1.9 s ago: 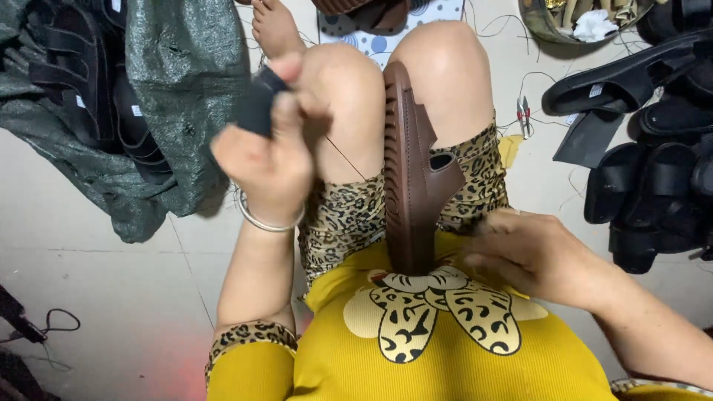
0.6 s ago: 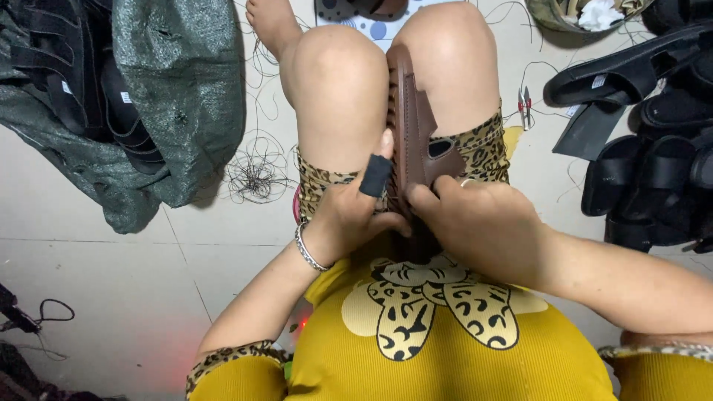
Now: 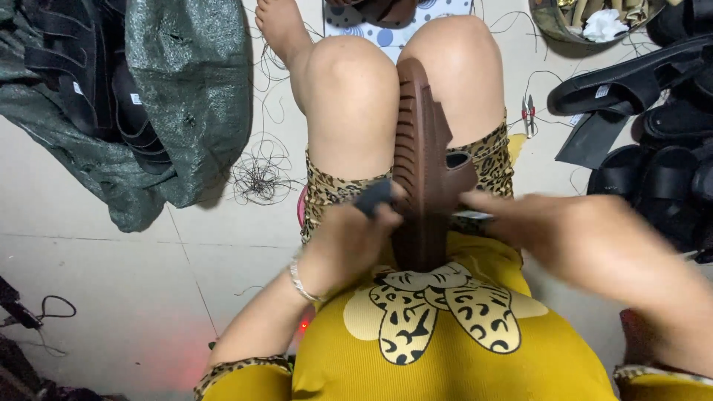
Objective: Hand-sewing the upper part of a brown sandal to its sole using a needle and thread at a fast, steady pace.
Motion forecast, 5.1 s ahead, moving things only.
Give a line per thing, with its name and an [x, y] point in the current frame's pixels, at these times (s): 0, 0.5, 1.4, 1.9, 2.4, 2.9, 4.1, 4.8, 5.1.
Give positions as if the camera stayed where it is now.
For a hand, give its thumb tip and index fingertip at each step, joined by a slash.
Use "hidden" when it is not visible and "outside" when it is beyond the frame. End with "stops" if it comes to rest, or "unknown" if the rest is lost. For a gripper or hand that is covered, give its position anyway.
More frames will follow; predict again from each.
sewing awl with wooden handle: [481, 221] [550, 217] [478, 229] [668, 139] [428, 230] [695, 125] [437, 201] [435, 198] [430, 203]
dark sewing thread: [446, 214] [248, 225] [437, 207] [428, 199] [409, 199] [408, 209] hidden [382, 202] [389, 199]
left hand: [388, 215]/[398, 199] [8, 214]/[13, 202] [358, 197]/[357, 181] [348, 221]/[335, 228] [338, 215]/[340, 194] [316, 254]/[321, 261] [401, 230]/[393, 143] [384, 223]/[377, 195] [385, 210]/[389, 199]
right hand: [513, 232]/[483, 187] [526, 233]/[521, 229] [490, 233]/[464, 200] [615, 127]/[619, 124] [436, 199]/[437, 207] [670, 114]/[680, 97] [469, 221]/[435, 198] [439, 204]/[430, 177] [444, 211]/[435, 181]

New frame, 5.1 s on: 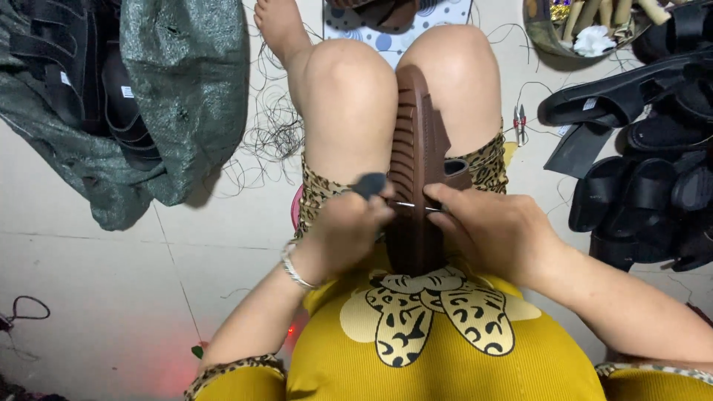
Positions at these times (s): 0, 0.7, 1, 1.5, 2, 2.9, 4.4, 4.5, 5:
brown sandal: [420, 170] [429, 171] [429, 171] [429, 171] [429, 171] [429, 171] [433, 164] stops
sewing awl with wooden handle: [435, 208] [526, 247] [489, 221] [464, 235] [537, 191] [666, 113] [443, 195] [441, 195] [448, 197]
dark sewing thread: [392, 202] [443, 219] [434, 203] [432, 205] [433, 187] [426, 211] hidden hidden [396, 198]
left hand: [388, 213]/[391, 202] [303, 183]/[290, 162] [261, 165]/[241, 147] [375, 203]/[374, 183] [344, 234]/[310, 250] [310, 215]/[332, 217] [408, 226]/[410, 139] [410, 226]/[411, 141] [375, 226]/[381, 205]
right hand: [448, 217]/[440, 186] [512, 272]/[503, 265] [457, 238]/[457, 203] [454, 214]/[449, 209] [700, 75]/[694, 75] [580, 149]/[586, 122] [475, 214]/[444, 189] [481, 216]/[443, 185] [448, 206]/[444, 180]

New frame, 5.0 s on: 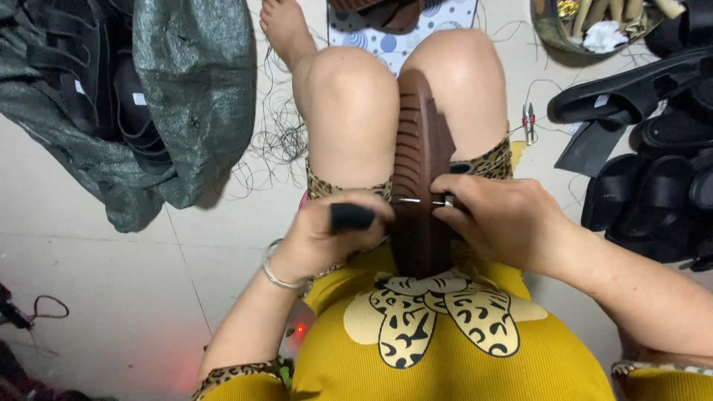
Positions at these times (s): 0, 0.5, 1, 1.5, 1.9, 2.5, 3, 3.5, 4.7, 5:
brown sandal: [423, 173] [432, 188] [432, 188] [432, 188] [432, 188] [432, 188] [432, 188] [432, 188] [415, 172] [414, 168]
sewing awl with wooden handle: [446, 200] [557, 220] [472, 218] [487, 187] [470, 212] [450, 219] [416, 202] hidden [504, 185] [502, 236]
dark sewing thread: [394, 202] [452, 208] [434, 201] [450, 180] [434, 195] [433, 199] [395, 188] [393, 150] [437, 190] [437, 207]
left hand: [374, 230]/[379, 209] [351, 192]/[347, 179] [347, 192]/[349, 178] [314, 177]/[315, 165] [317, 176]/[314, 167] [278, 160]/[276, 155] [267, 163]/[263, 152] [187, 155]/[182, 173] [400, 219]/[352, 221] [400, 225]/[361, 233]
right hand: [447, 209]/[440, 183] [536, 233]/[510, 189] [475, 206]/[503, 214] [482, 170]/[482, 167] [472, 187]/[482, 187] [442, 189]/[439, 182] [417, 185]/[428, 183] [702, 11]/[705, 12] [474, 187]/[468, 176] [471, 235]/[463, 237]

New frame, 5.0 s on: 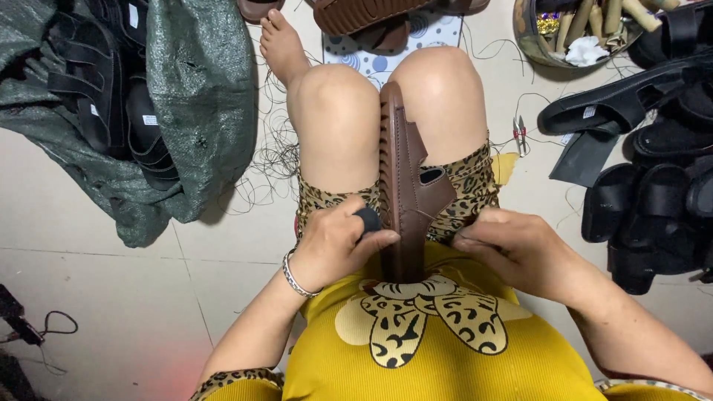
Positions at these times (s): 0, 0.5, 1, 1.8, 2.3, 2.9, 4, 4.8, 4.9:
sewing awl with wooden handle: [490, 245] [533, 167] [429, 203] [433, 202] [536, 212] [471, 210] [466, 258] [431, 196] [430, 195]
dark sewing thread: [429, 218] [445, 191] [422, 196] [383, 203] [437, 210] [430, 214] [361, 170] [475, 149] [475, 149]
left hand: [395, 236]/[358, 245] [351, 279]/[349, 287] [395, 241]/[382, 154] [373, 233]/[369, 215] [353, 192]/[349, 171] [425, 236]/[405, 246] [273, 69]/[305, 60] [392, 229]/[389, 142] [396, 230]/[392, 145]
right hand: [462, 245]/[454, 247] [515, 139]/[519, 141] [458, 225]/[429, 202] [428, 212]/[422, 179] [521, 216]/[492, 182] [450, 207]/[431, 212] [497, 238]/[480, 262] [459, 216]/[426, 192] [464, 216]/[426, 187]

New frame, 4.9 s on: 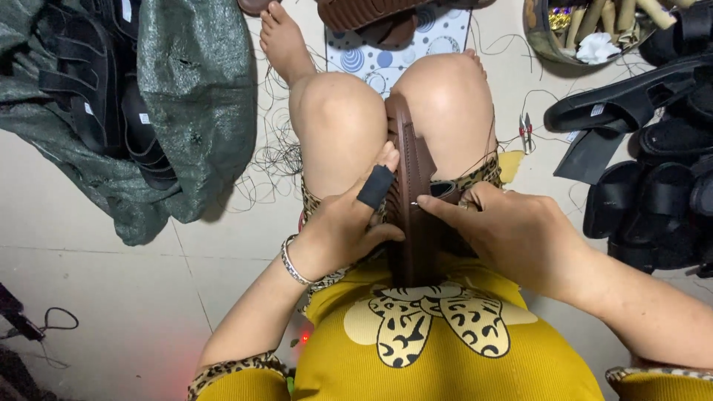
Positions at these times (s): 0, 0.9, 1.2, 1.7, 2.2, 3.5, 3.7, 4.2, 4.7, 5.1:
sewing awl with wooden handle: [432, 204] [440, 208] [544, 209] [459, 200] [508, 181] [551, 200] [570, 185] [629, 139] [450, 202] [446, 202]
dark sewing thread: [479, 158] [397, 201] [439, 203] [430, 186] [440, 197] [446, 212] [452, 237] [467, 130] [480, 145] [480, 145]
left hand: [397, 238]/[394, 154] [396, 214]/[397, 196] [360, 197]/[352, 172] [400, 272]/[374, 197] [406, 261]/[345, 191] [379, 226]/[407, 212] [394, 110]/[393, 112] [210, 71]/[208, 82] [406, 227]/[405, 137] [408, 224]/[408, 140]
right hand: [466, 225]/[428, 196] [440, 214]/[432, 181] [522, 225]/[497, 188] [471, 199]/[462, 179] [481, 184]/[484, 179] [535, 190]/[535, 151] [497, 256]/[495, 247] [593, 136]/[625, 79] [472, 226]/[440, 202] [484, 234]/[442, 199]

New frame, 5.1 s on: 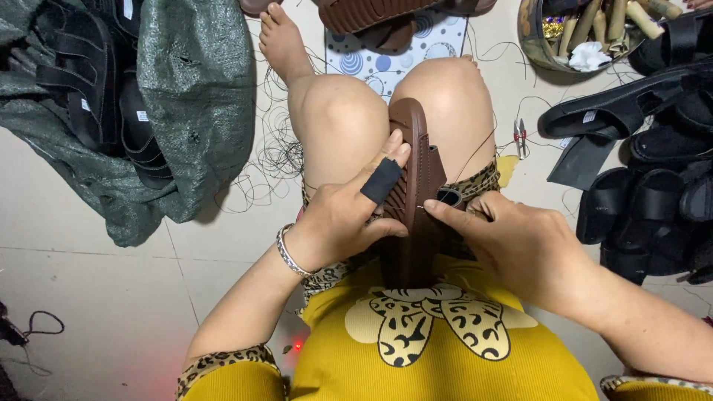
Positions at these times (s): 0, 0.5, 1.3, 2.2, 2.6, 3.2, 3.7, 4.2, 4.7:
brown sandal: [413, 194] [412, 194] [401, 211] [401, 211] [401, 211] [401, 211] [401, 211] [401, 211] [409, 193]
sewing awl with wooden handle: [440, 208] [423, 204] [534, 215] [701, 135] [500, 207] [449, 238] [411, 218] [692, 115] [483, 213]
dark sewing thread: [472, 154] [472, 154] [447, 209] [357, 194] [358, 188] [424, 213] [384, 200] [444, 181] [438, 209]
left hand: [403, 229]/[404, 147] [412, 223]/[395, 154] [364, 199]/[358, 167] [311, 189]/[291, 197] [336, 197]/[334, 173] [333, 206]/[330, 182] [334, 206]/[335, 183] [244, 185]/[241, 171] [398, 212]/[374, 186]
right hand: [476, 240]/[436, 205] [432, 205]/[432, 192] [519, 241]/[498, 214] [652, 112]/[648, 115] [466, 201]/[461, 199] [454, 236]/[450, 230] [413, 206]/[410, 200] [653, 105]/[674, 82] [463, 231]/[454, 233]

